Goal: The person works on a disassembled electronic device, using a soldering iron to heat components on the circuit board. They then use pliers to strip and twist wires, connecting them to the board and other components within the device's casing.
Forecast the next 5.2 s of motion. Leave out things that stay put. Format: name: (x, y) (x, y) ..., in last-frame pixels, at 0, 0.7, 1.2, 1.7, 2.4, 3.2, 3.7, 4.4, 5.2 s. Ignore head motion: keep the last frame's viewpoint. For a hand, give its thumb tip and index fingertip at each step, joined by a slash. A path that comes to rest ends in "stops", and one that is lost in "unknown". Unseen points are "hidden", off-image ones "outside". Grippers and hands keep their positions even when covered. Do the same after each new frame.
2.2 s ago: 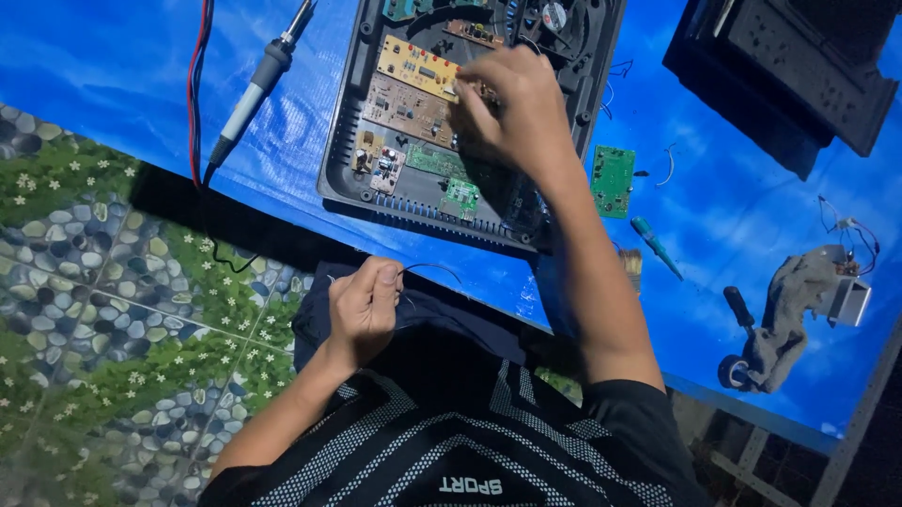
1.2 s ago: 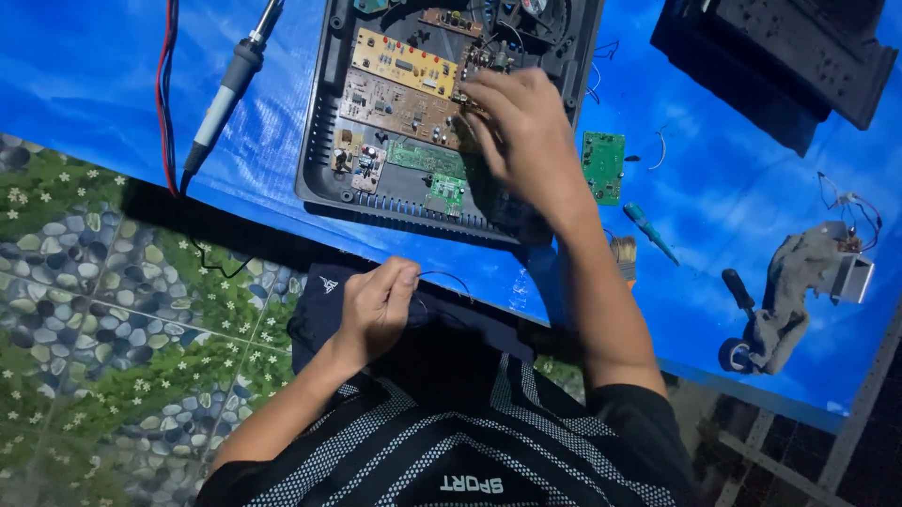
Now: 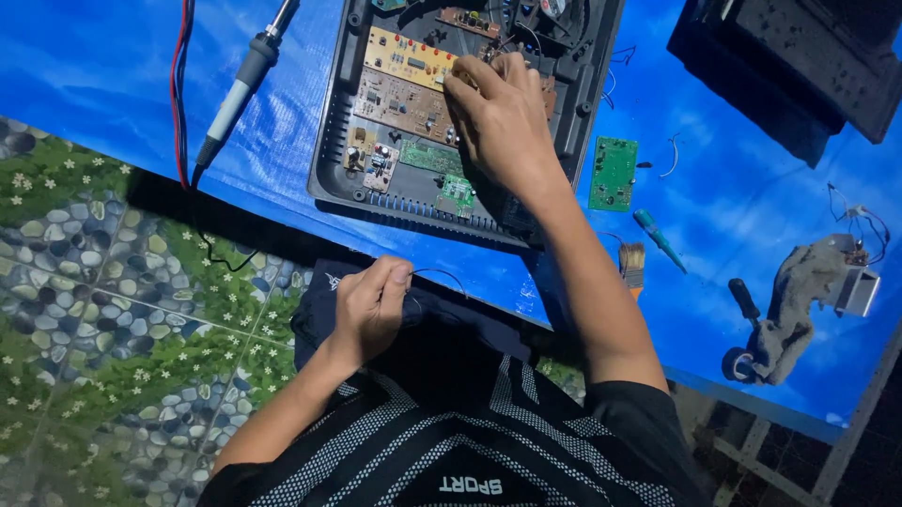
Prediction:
thin black wire: (427, 270) (427, 269) (427, 270) (428, 272) (476, 299) (509, 275) (527, 261) (505, 252) (441, 309)
left hand: (406, 267)/(412, 278) (405, 269)/(411, 279) (405, 268)/(411, 280) (406, 268)/(412, 283) (465, 302)/(456, 315) (445, 339)/(456, 347) (468, 288)/(479, 281) (480, 240)/(481, 282) (402, 226)/(415, 273)
right hand: (454, 102)/(450, 79) (457, 104)/(449, 82) (456, 102)/(450, 83) (460, 143)/(453, 120) (494, 289)/(486, 291) (634, 268)/(630, 271) (597, 252)/(598, 245) (539, 270)/(537, 264) (451, 336)/(448, 337)

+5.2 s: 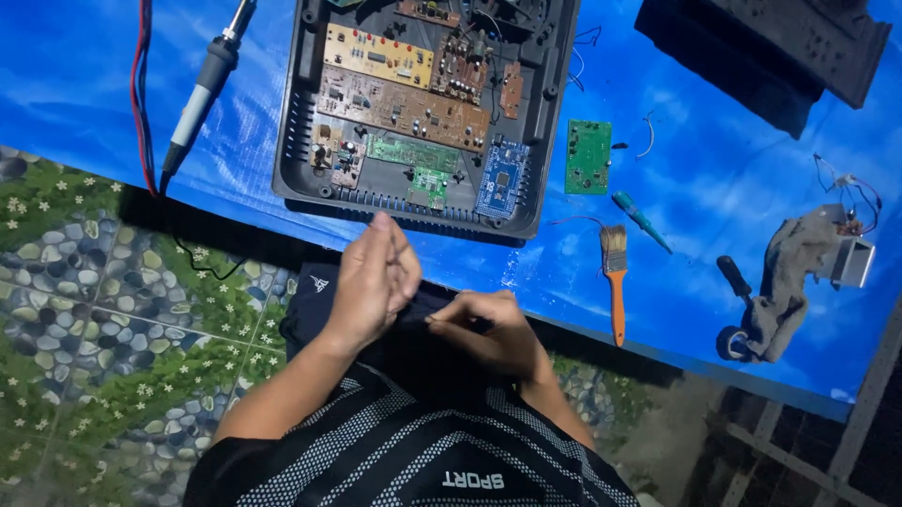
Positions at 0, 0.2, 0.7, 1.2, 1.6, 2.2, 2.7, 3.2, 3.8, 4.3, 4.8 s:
thin black wire: (420, 299) (420, 289) (448, 293) (474, 296) (493, 299) (516, 296) (493, 293) (471, 279) (459, 289) (451, 284) (472, 292)
left hand: (376, 217)/(392, 264) (397, 226)/(399, 279) (462, 304)/(436, 327) (467, 316)/(443, 333) (473, 314)/(480, 331) (475, 310)/(494, 312) (467, 294)/(461, 329) (463, 281)/(454, 304) (443, 273)/(420, 309) (444, 271)/(426, 311) (470, 303)/(463, 311)
right hand: (433, 325)/(430, 326) (440, 314)/(430, 311) (460, 308)/(452, 293) (485, 301)/(485, 299) (521, 283)/(521, 283) (594, 264)/(588, 265) (543, 269)/(577, 223) (483, 289)/(473, 278) (472, 292)/(469, 292) (455, 287)/(451, 287) (480, 276)/(481, 280)

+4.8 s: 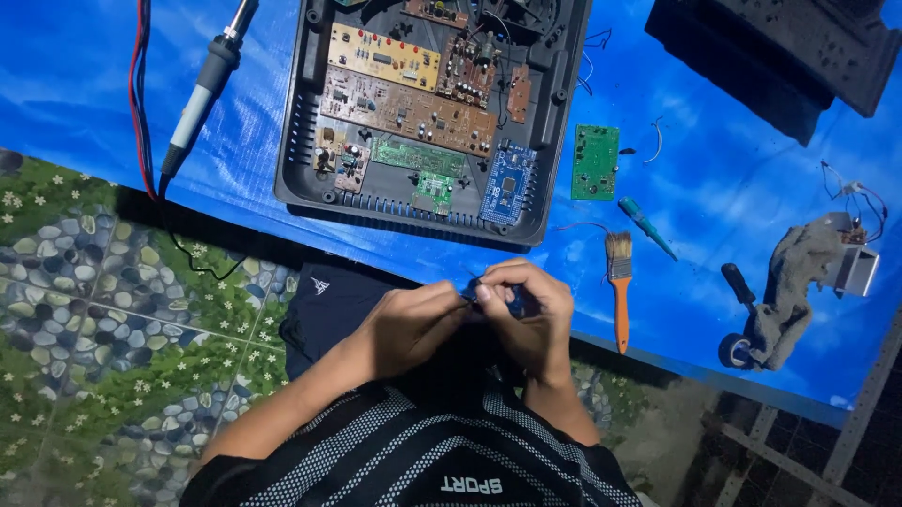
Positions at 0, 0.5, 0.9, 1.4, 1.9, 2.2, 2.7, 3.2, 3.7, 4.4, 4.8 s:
thin black wire: (472, 297) (494, 283) (483, 277) (467, 286) (467, 286) (466, 286) (471, 283) (443, 250) (321, 188) (337, 217) (341, 206)
left hand: (470, 310)/(462, 317) (462, 304)/(445, 325) (455, 291)/(441, 316) (451, 288)/(437, 312) (452, 287)/(434, 313) (454, 288)/(433, 313) (451, 287)/(442, 313) (403, 248)/(406, 261) (277, 193)/(297, 211) (284, 199)/(302, 220) (302, 197)/(317, 223)
right hand: (481, 281)/(481, 285) (528, 262)/(532, 264) (512, 256)/(504, 247) (485, 274)/(480, 266) (486, 279)/(478, 273) (484, 282)/(477, 273) (496, 273)/(487, 271) (480, 244)/(474, 242) (355, 175)/(349, 134) (362, 189)/(346, 165) (374, 206)/(362, 197)

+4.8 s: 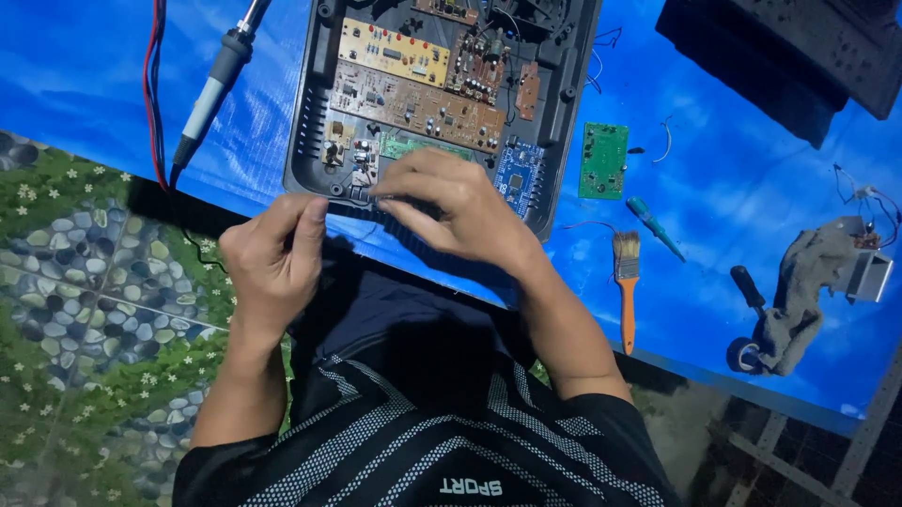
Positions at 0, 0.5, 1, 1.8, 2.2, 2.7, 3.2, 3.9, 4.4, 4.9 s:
thin black wire: (352, 203) (363, 213) (376, 216) (425, 238) (424, 245) (448, 168) outside outside outside outside
left hand: (315, 193)/(329, 219) (339, 212)/(351, 235) (353, 220)/(362, 241) (411, 268)/(400, 282) (402, 271)/(404, 286) (410, 203)/(402, 212) (438, 12)/(422, 34) outside outside outside
right hand: (385, 204)/(373, 194) (376, 224)/(365, 199) (398, 210)/(387, 208) (438, 208)/(432, 208) (442, 224)/(430, 221) (497, 145)/(484, 132) outside outside outside outside

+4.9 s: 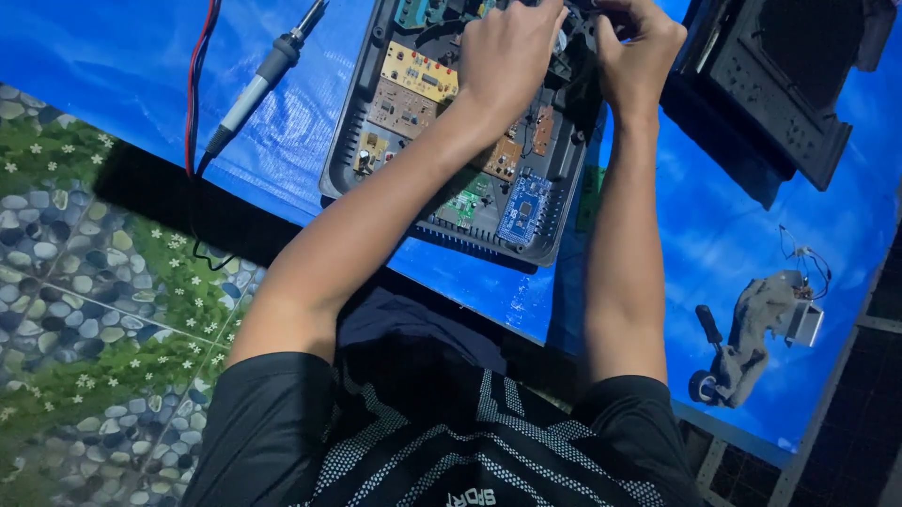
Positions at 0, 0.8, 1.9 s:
thin black wire: (581, 11) (574, 88) (569, 106)
left hand: (555, 9)/outside (551, 98)/(534, 106) (541, 134)/(531, 141)
right hand: (603, 13)/outside (593, 80)/(588, 62) (589, 76)/(588, 63)

